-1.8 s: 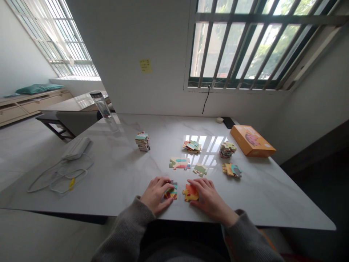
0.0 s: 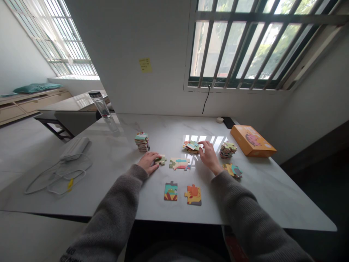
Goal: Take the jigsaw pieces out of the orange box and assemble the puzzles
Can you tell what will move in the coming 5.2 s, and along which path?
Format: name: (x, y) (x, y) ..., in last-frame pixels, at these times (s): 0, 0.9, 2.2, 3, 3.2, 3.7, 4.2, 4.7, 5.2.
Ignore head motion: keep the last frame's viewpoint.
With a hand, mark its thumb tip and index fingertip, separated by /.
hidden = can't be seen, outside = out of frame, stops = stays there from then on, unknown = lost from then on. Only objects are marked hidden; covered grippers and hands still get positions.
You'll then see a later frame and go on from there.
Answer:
bright green jigsaw piece: hidden (196, 144) (178, 158) (178, 164) (179, 167) (199, 167) (198, 165) stops
left hand: (158, 165)/(161, 158) (158, 165)/(161, 159) (175, 159)/(170, 152) (178, 171)/(177, 158) (179, 173)/(179, 161) (176, 172)/(181, 167) (180, 177)/(184, 170) stops
right hand: (200, 148)/(197, 145) (200, 148)/(199, 141) (183, 158)/(183, 154) (183, 169)/(179, 159) (182, 173)/(177, 163) (203, 169)/(196, 163) (199, 169)/(194, 163) (195, 163)/(194, 158) (191, 154)/(190, 153)

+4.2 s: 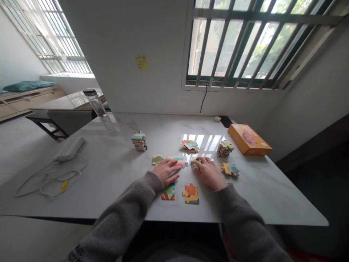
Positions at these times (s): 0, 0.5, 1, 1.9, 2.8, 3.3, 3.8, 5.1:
bright green jigsaw piece: (196, 164) (194, 162) (194, 162) (196, 160) (197, 157) hidden hidden (199, 157)
teal and green jigsaw piece: hidden hidden hidden hidden hidden hidden (182, 142) (173, 161)
loose low pile of jigsaw pieces: (190, 146) (190, 146) (184, 143) stops
left hand: (178, 176)/(182, 169) (177, 177)/(181, 167) (177, 176)/(181, 167) (177, 166)/(180, 160) (158, 160)/(164, 156) (165, 161)/(170, 156) (166, 162)/(171, 159) (170, 158)/(170, 152)
right hand: (197, 168)/(191, 162) (193, 162)/(191, 156) (188, 153)/(187, 152) (193, 165)/(192, 156) (198, 161)/(194, 155) (193, 152)/(191, 146) (182, 144)/(183, 141) (175, 161)/(178, 161)

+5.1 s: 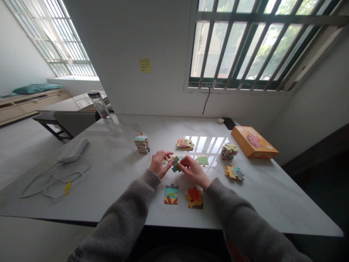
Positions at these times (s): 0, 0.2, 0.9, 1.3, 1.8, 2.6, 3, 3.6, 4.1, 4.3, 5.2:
teal and green jigsaw piece: (176, 164) (178, 160) (171, 162) (178, 162) (194, 158) (196, 159) (178, 176) (182, 175) stops
left hand: (173, 160)/(173, 155) (177, 167)/(176, 154) (169, 166)/(170, 157) (175, 168)/(175, 157) (173, 166)/(176, 161) (165, 160)/(168, 155) (162, 164)/(165, 159) (166, 162)/(169, 158) (167, 163)/(169, 158) (168, 163)/(171, 160) (170, 167)/(171, 161)
right hand: (178, 164)/(181, 164) (180, 162)/(184, 162) (199, 155)/(195, 153) (184, 166)/(180, 156) (197, 161)/(193, 153) (198, 163)/(195, 155) (184, 180)/(180, 173) (187, 168)/(182, 164) (186, 169)/(181, 165) (187, 169)/(182, 165) (182, 169)/(176, 164)

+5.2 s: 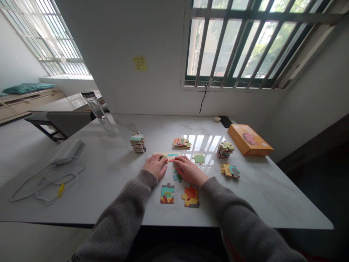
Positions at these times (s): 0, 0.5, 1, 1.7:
olive green jigsaw piece: (162, 158) (161, 157) (158, 157) (155, 155)
right hand: (178, 168)/(172, 163) (176, 170)/(169, 162) (188, 150)/(182, 145) (184, 145)/(184, 144)

